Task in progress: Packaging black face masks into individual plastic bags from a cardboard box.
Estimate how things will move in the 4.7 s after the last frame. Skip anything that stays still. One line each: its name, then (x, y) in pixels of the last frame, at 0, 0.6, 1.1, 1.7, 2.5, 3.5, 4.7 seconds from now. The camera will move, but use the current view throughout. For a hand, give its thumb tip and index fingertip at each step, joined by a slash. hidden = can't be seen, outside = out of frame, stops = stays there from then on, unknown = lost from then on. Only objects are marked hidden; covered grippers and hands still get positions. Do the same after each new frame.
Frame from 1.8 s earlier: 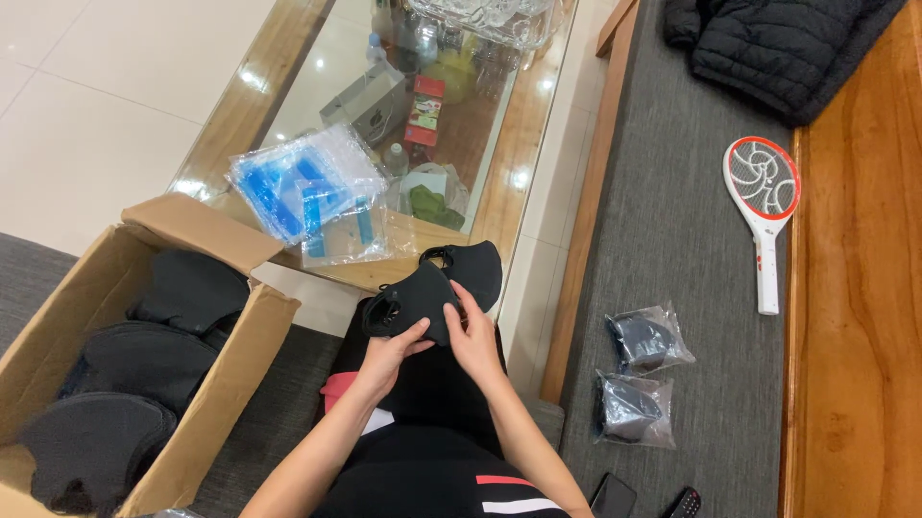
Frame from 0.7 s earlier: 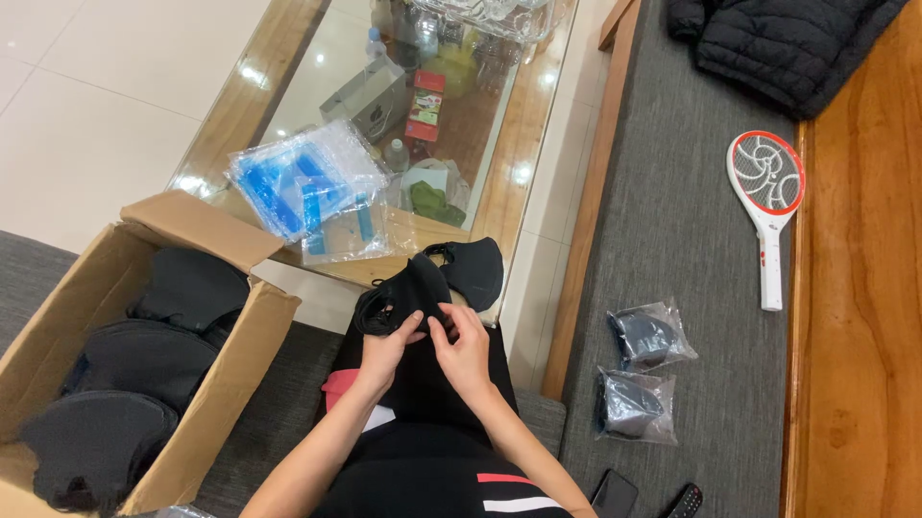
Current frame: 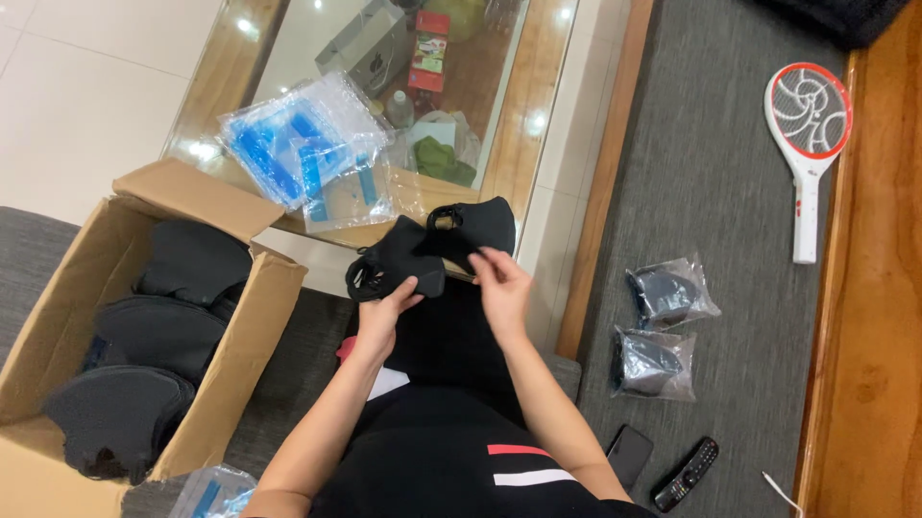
stack of black face masks: (396, 265) (396, 263) (403, 266) (417, 267) (412, 266) (399, 263) (395, 260)
black face mask: hidden hidden hidden hidden hidden (424, 258) (476, 227)
left hand: (416, 273)/(402, 262) (415, 275)/(395, 261) (424, 280)/(396, 262) (434, 280)/(425, 269) (430, 277)/(413, 264) (422, 277)/(408, 264) (413, 275)/(400, 263)
right hand: (472, 256)/(477, 250) (495, 250)/(506, 242) (494, 250)/(514, 237) (451, 275)/(461, 248) (445, 282)/(445, 273) (459, 264)/(455, 258) (495, 250)/(516, 236)

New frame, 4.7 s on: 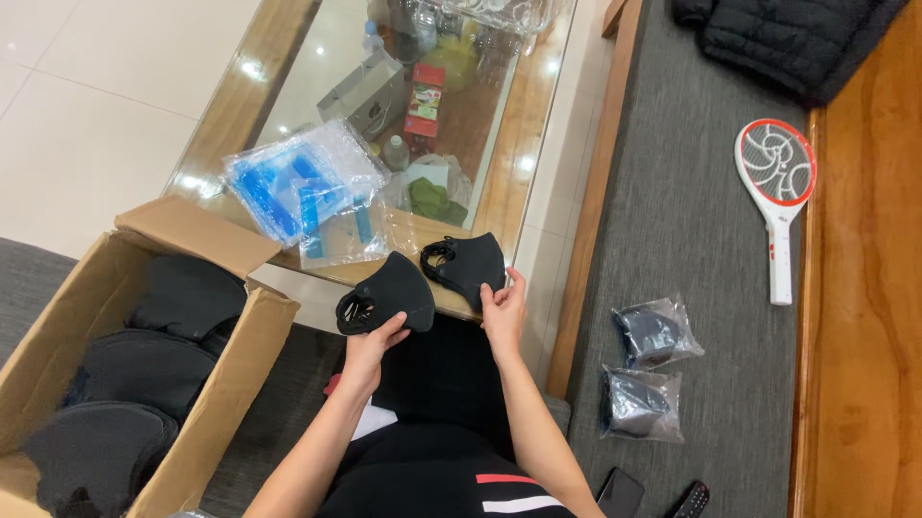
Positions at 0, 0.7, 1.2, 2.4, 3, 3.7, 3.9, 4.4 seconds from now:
stack of black face masks: (389, 296) (394, 299) (415, 305) (419, 324) (406, 301) (406, 303) (403, 300) (397, 297)
left hand: (406, 311)/(393, 299) (412, 316)/(397, 301) (430, 322)/(421, 308) (440, 338)/(431, 333) (425, 314)/(414, 312) (425, 313)/(415, 311) (425, 313)/(416, 308) (428, 307)/(416, 297)
right hand: (486, 288)/(506, 275) (486, 286)/(505, 277) (463, 294)/(471, 274) (457, 299)/(457, 290) (445, 317)/(453, 294) (442, 321)/(446, 303) (438, 322)/(441, 313) (443, 311)/(443, 306)

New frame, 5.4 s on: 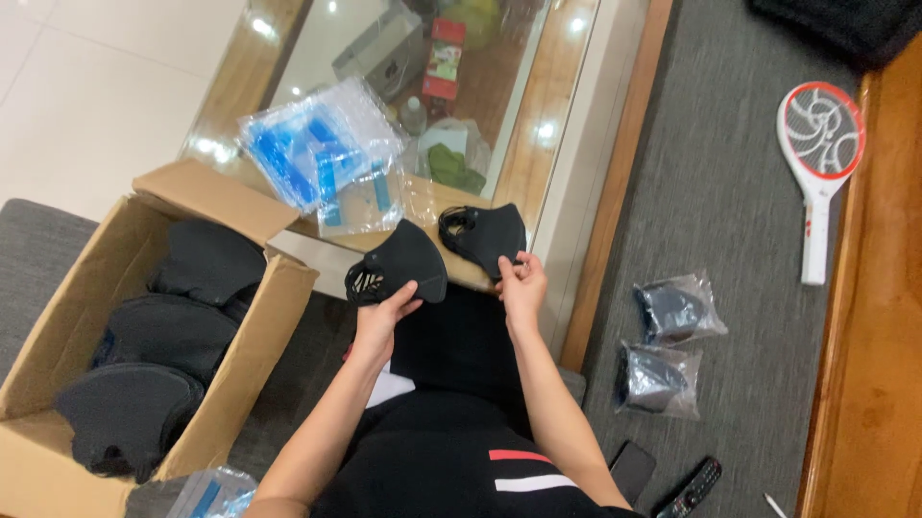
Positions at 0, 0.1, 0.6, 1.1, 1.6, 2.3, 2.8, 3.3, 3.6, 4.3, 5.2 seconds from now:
stack of black face masks: (399, 266) (400, 265) (413, 269) (428, 276) (423, 272) (418, 270) (425, 270) (417, 272) (399, 269) (401, 269) (429, 270)
black face mask: hidden hidden hidden hidden hidden hidden hidden hidden (469, 240) (486, 236) (488, 238)
left hand: (418, 282)/(402, 270) (418, 281)/(400, 265) (431, 289)/(419, 271) (451, 293)/(440, 284) (443, 283)/(435, 274) (439, 279)/(432, 281) (454, 292)/(446, 286) (441, 292)/(434, 280) (419, 286)/(407, 270) (419, 288)/(405, 271) (447, 290)/(438, 273)
right hand: (502, 259)/(510, 257) (503, 259)/(513, 254) (501, 260)/(508, 253) (457, 284)/(470, 250) (460, 289)/(472, 255) (450, 292)/(451, 281) (467, 288)/(464, 278) (459, 288)/(452, 280) (487, 264)/(488, 260) (504, 257)/(516, 251) (462, 281)/(471, 258)

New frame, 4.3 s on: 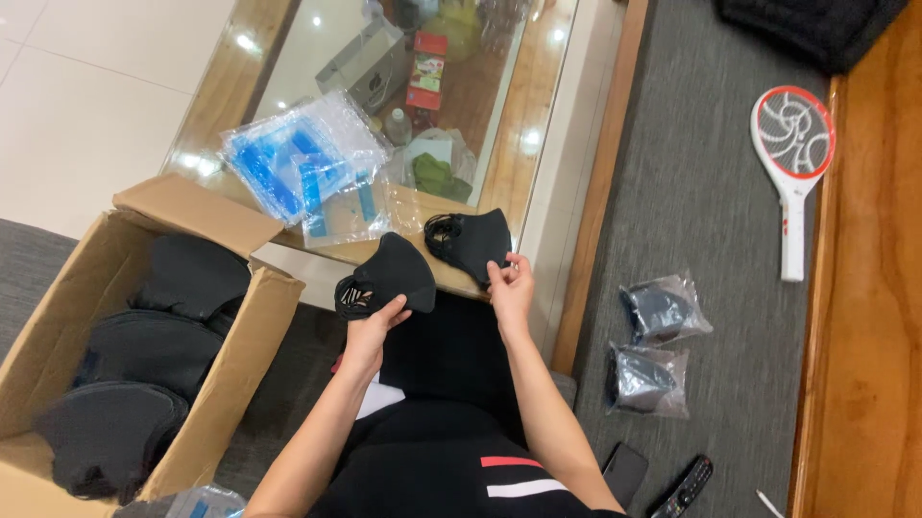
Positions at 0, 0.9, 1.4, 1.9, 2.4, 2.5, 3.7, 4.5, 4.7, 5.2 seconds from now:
stack of black face masks: (389, 278) (416, 278) (407, 277) (406, 277) (395, 285) (399, 278) (389, 278) (410, 277) stops
black face mask: hidden hidden hidden hidden (422, 269) (419, 269) (471, 243) stops
left hand: (407, 296)/(393, 280) (435, 297)/(426, 281) (423, 289)/(416, 287) (425, 290)/(421, 284) (432, 294)/(422, 281) (424, 293)/(414, 280) (408, 292)/(396, 285) (433, 296)/(423, 291) stops
right hand: (492, 264)/(503, 257) (450, 288)/(458, 265) (446, 296)/(454, 262) (440, 295)/(445, 290) (448, 291)/(445, 283) (444, 291)/(441, 283) (490, 260)/(501, 259) (451, 287)/(456, 265) (448, 294)/(459, 262) (448, 295)/(457, 264)

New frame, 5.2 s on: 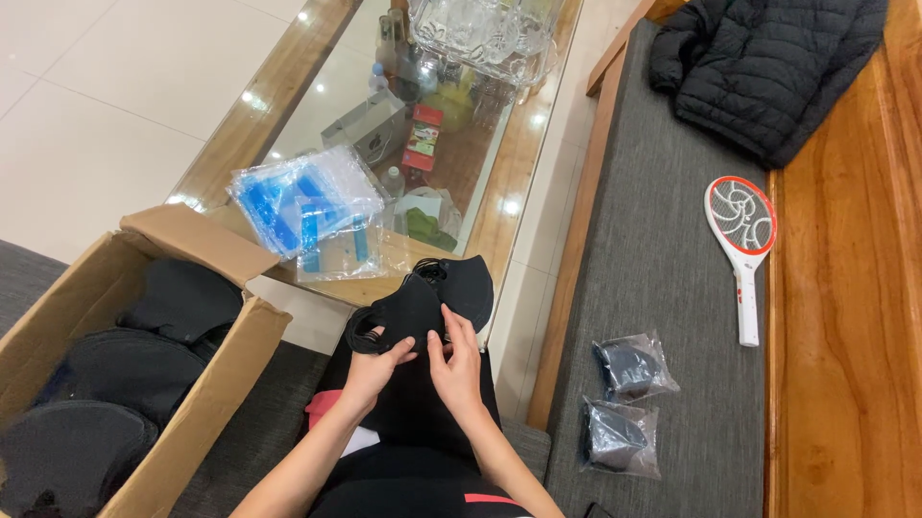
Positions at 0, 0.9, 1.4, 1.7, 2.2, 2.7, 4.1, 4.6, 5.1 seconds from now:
stack of black face masks: (398, 317) (392, 315) (381, 323) (371, 314) (371, 314) (377, 314) (397, 320) stops
black face mask: hidden hidden (412, 306) (427, 303) (456, 290) stops
left hand: (416, 335)/(411, 334) (415, 334)/(408, 326) (417, 342)/(409, 329) (394, 328)/(378, 317) (388, 332)/(375, 318) (395, 333)/(383, 324) (415, 333)/(410, 334) (412, 334)/(407, 331) (415, 342)/(407, 333)
right hand: (433, 334)/(443, 305) (419, 343)/(416, 331) (437, 332)/(434, 328) (452, 322)/(457, 313) (476, 311)/(478, 310) (476, 313)/(492, 306) (429, 342)/(441, 310) (428, 341)/(426, 334) (434, 337)/(435, 328)

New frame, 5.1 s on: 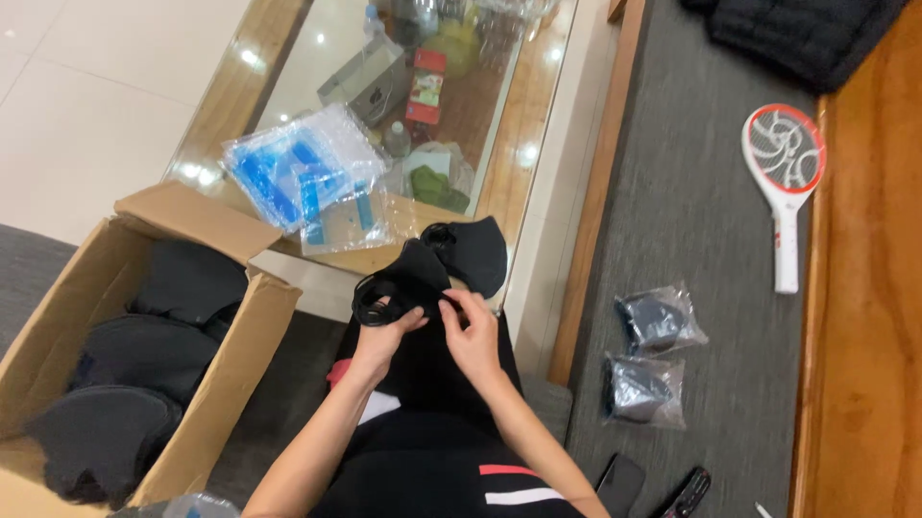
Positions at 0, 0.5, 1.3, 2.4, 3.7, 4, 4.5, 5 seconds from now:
stack of black face masks: (399, 286) (371, 284) (386, 290) (413, 320) (403, 286) (409, 288) (410, 289) (414, 295)
black face mask: hidden (465, 249) (463, 252) (468, 274) hidden hidden hidden hidden
left hand: (424, 308)/(416, 299) (392, 303)/(377, 290) (409, 309)/(396, 298) (426, 339)/(417, 331) (416, 308)/(408, 294) (420, 310)/(414, 294) (422, 313)/(417, 298) (428, 317)/(420, 310)
right hand: (441, 303)/(442, 295) (482, 275)/(487, 268) (484, 274)/(496, 261) (442, 348)/(456, 318) (491, 280)/(496, 275) (496, 279)/(502, 274) (497, 281)/(512, 270) (467, 303)/(473, 290)

